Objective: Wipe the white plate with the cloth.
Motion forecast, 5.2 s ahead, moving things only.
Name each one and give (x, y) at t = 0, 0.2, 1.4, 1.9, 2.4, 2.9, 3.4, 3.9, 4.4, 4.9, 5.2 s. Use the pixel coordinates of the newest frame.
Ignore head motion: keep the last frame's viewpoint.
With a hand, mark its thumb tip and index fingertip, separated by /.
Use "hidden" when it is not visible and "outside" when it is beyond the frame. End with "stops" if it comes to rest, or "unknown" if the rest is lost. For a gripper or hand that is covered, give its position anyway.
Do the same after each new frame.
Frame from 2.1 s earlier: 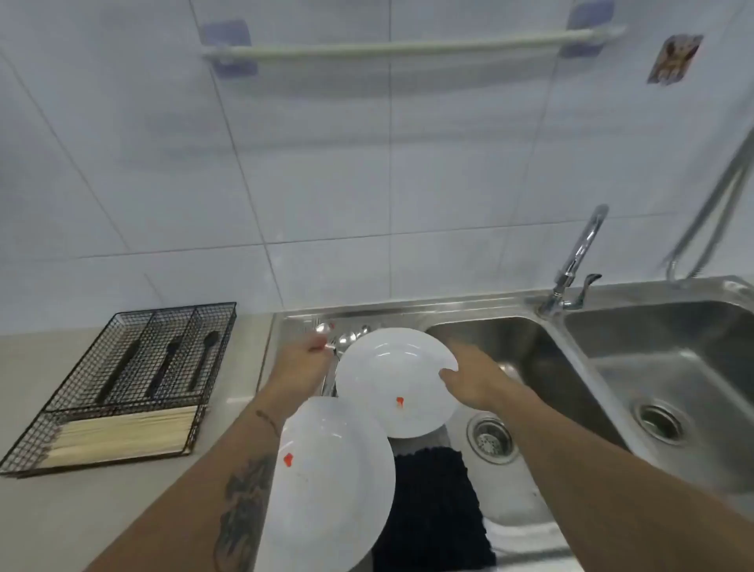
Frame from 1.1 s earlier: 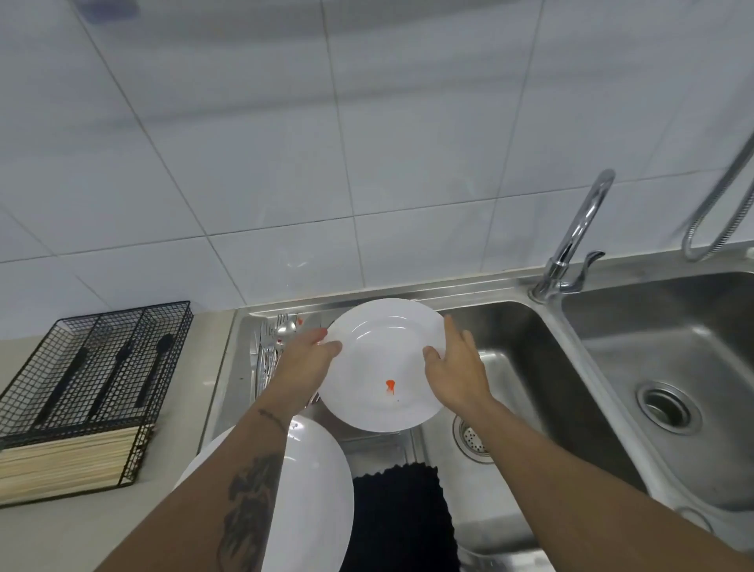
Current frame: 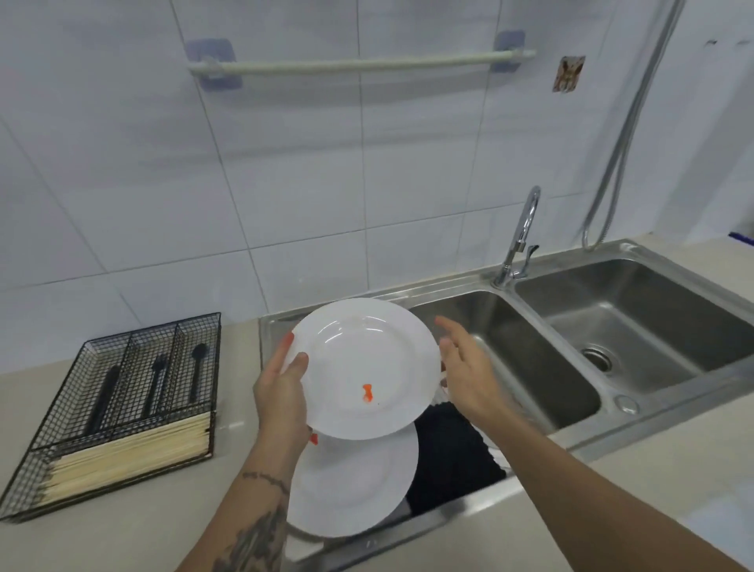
white plate: (362, 368) (354, 373) (424, 337) (443, 327) (457, 318) (462, 311) (472, 312) (473, 331) (465, 322) (426, 330) (419, 327)
black cloth: (454, 455) (454, 455) (472, 343) (474, 356) (469, 358) (468, 353) (462, 332) (486, 333) (473, 309) (437, 335) (402, 339)
left hand: (305, 356)/(293, 331) (299, 361)/(285, 337) (378, 319)/(363, 301) (410, 299)/(391, 284) (433, 282)/(422, 264) (440, 276)/(432, 256) (441, 282)/(434, 263) (424, 305)/(420, 285) (410, 297)/(413, 272) (363, 300)/(368, 277) (360, 295)/(368, 270)
right hand: (442, 340)/(434, 317) (451, 401)/(442, 379) (496, 360)/(484, 337) (505, 371)/(480, 354) (501, 372)/(479, 357) (502, 365)/(477, 351) (493, 347)/(472, 335) (497, 351)/(485, 319) (490, 329)/(475, 298) (444, 358)/(438, 316) (402, 369)/(393, 321)

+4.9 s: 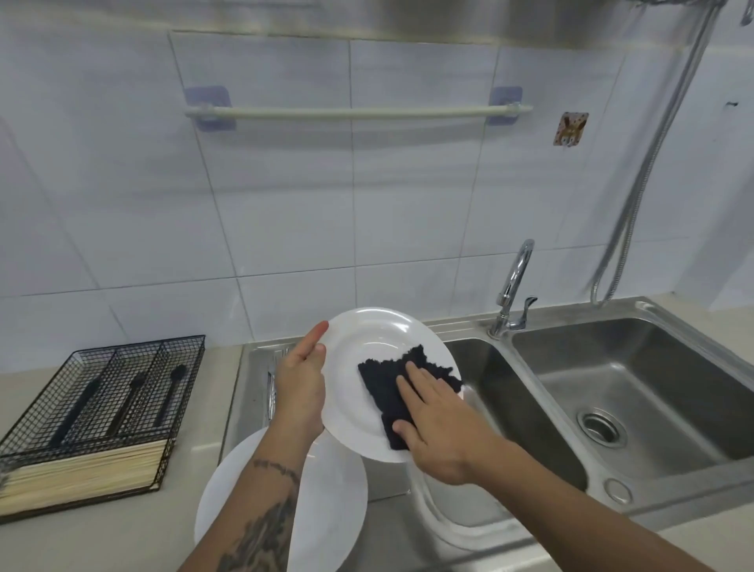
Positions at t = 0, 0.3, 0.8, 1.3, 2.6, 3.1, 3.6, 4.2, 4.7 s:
white plate: (383, 384) (374, 381) (359, 381) (350, 381) (346, 374) (334, 350) (323, 355) (342, 362) (353, 376)
black cloth: (401, 389) (358, 391) (353, 377) (384, 334) (382, 333) (360, 371) (339, 379) (378, 324) (371, 319)
left hand: (321, 346)/(329, 323) (317, 341)/(329, 316) (295, 341)/(306, 316) (283, 344)/(292, 319) (278, 334)/(286, 308) (267, 339)/(265, 311) (273, 349)/(269, 333) (301, 343)/(313, 300) (303, 322)/(307, 291)
right hand: (397, 417)/(401, 369) (349, 425)/(349, 371) (341, 410)/(348, 358) (381, 363)/(393, 315) (382, 359)/(391, 313) (357, 386)/(363, 350) (361, 395)/(346, 381) (405, 352)/(385, 324) (378, 364)/(379, 307)

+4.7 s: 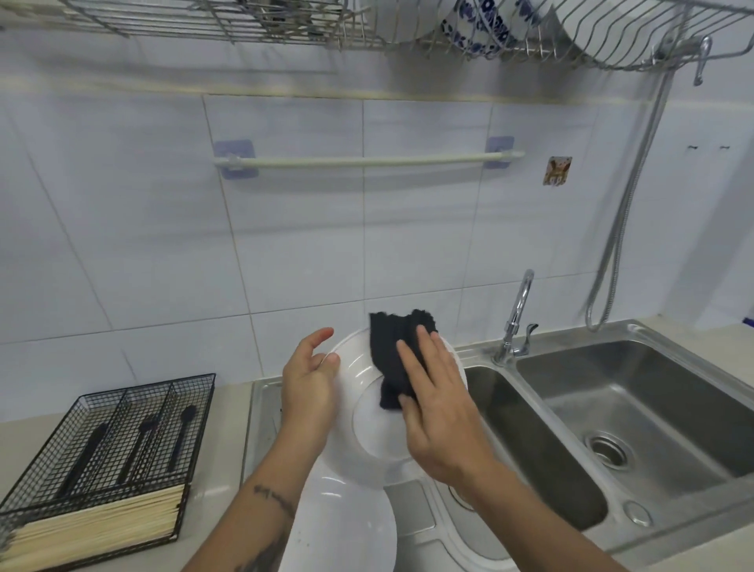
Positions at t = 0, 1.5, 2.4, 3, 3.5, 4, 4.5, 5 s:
white plate: (383, 407) (403, 372) (387, 393) (407, 364) (389, 405) (364, 381) (356, 378) (388, 391)
black cloth: (398, 350) (397, 376) (389, 326) (410, 382) (393, 349) (408, 353) (383, 392) (406, 407)
left hand: (332, 356)/(335, 326) (347, 359)/(341, 330) (339, 346)/(336, 321) (350, 351)/(351, 334) (345, 351)/(341, 321) (350, 336)/(362, 291) (340, 350)/(326, 319) (322, 359)/(319, 328)
right hand: (407, 394)/(406, 339) (392, 420)/(385, 364) (393, 350)/(385, 312) (395, 424)/(392, 368) (390, 376)/(382, 331) (412, 354)/(403, 332) (406, 406)/(387, 389) (423, 406)/(400, 390)

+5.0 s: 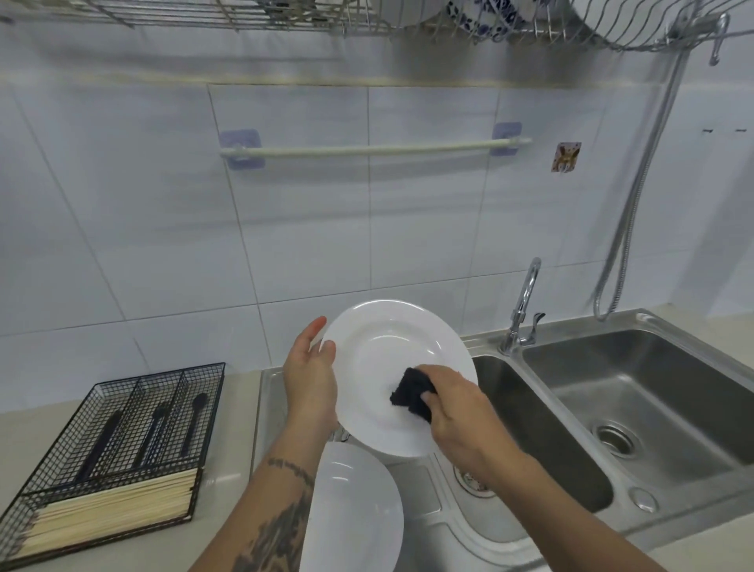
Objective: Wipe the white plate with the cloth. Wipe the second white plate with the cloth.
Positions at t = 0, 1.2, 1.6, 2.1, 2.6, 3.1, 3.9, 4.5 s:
white plate: (395, 377) (399, 394) (392, 394) (338, 409) (126, 561) outside outside outside
black cloth: (412, 393) (370, 389) (404, 386) (340, 430) (200, 502) (173, 530) (186, 524) (254, 500)
left hand: (330, 346)/(326, 316) (327, 354)/(325, 326) (324, 362)/(317, 337) (262, 405)/(253, 384) outside outside outside outside/(72, 552)
right hand: (429, 392)/(407, 376) (367, 419)/(362, 368) (402, 409)/(394, 366) (356, 446)/(324, 412) (260, 530)/(202, 496) (218, 547)/(174, 504) (230, 541)/(186, 497) (289, 517)/(255, 473)

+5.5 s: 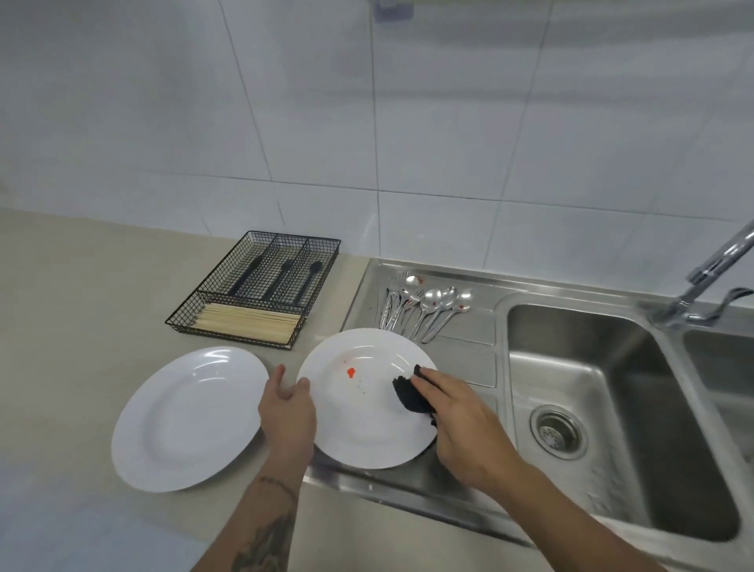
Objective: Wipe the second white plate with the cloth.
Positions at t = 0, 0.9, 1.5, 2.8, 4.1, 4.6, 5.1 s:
white plate: (369, 397) (443, 345) (561, 372) (622, 356) (497, 337) (520, 348) (531, 344)
black cloth: (412, 393) (468, 375) (582, 414) (632, 394) (543, 314) (490, 336) (530, 304)
left hand: (304, 377)/(284, 363) (393, 296)/(399, 274) (536, 301)/(537, 278) (605, 280)/(610, 258) (443, 274)/(449, 249) (462, 278)/(466, 253) (466, 273)/(472, 249)
right hand: (440, 418)/(412, 371) (482, 398)/(473, 363) (599, 440)/(583, 402) (643, 414)/(628, 379) (542, 340)/(552, 297) (477, 356)/(486, 311) (520, 330)/(539, 284)

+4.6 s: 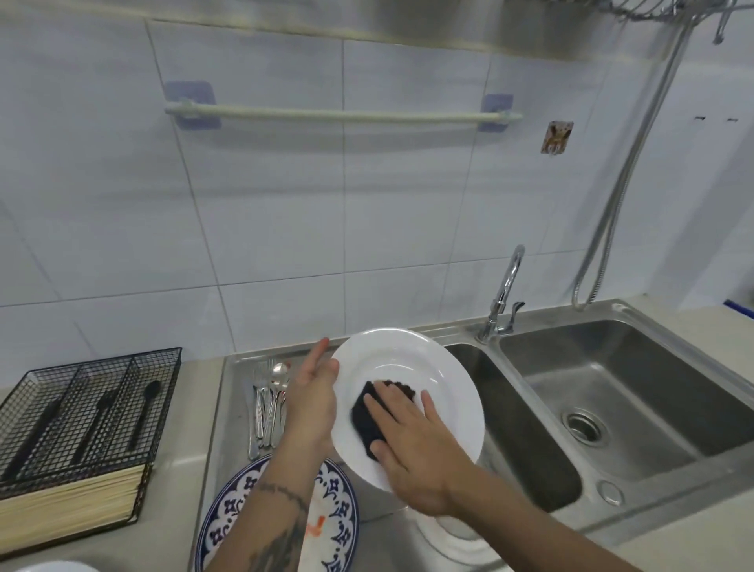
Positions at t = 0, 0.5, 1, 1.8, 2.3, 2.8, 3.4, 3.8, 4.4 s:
white plate: (404, 409) (411, 403) (419, 406) (398, 373) (407, 387) (379, 360) (400, 386) (409, 385) (362, 352)
black cloth: (377, 412) (400, 367) (432, 369) (369, 375) (391, 316) (349, 402) (364, 333) (358, 327) (378, 403)
left hand: (335, 361)/(332, 336) (338, 356)/(337, 331) (356, 349)/(360, 315) (326, 326)/(325, 300) (335, 328)/(334, 302) (304, 328)/(300, 309) (323, 332)/(324, 309) (334, 330)/(333, 305) (289, 332)/(280, 316)
right hand: (373, 438)/(366, 387) (400, 394)/(402, 346) (421, 388)/(426, 340) (361, 400)/(345, 351) (403, 352)/(388, 302) (356, 432)/(333, 386) (365, 350)/(360, 301) (364, 359)/(348, 311) (378, 434)/(363, 375)

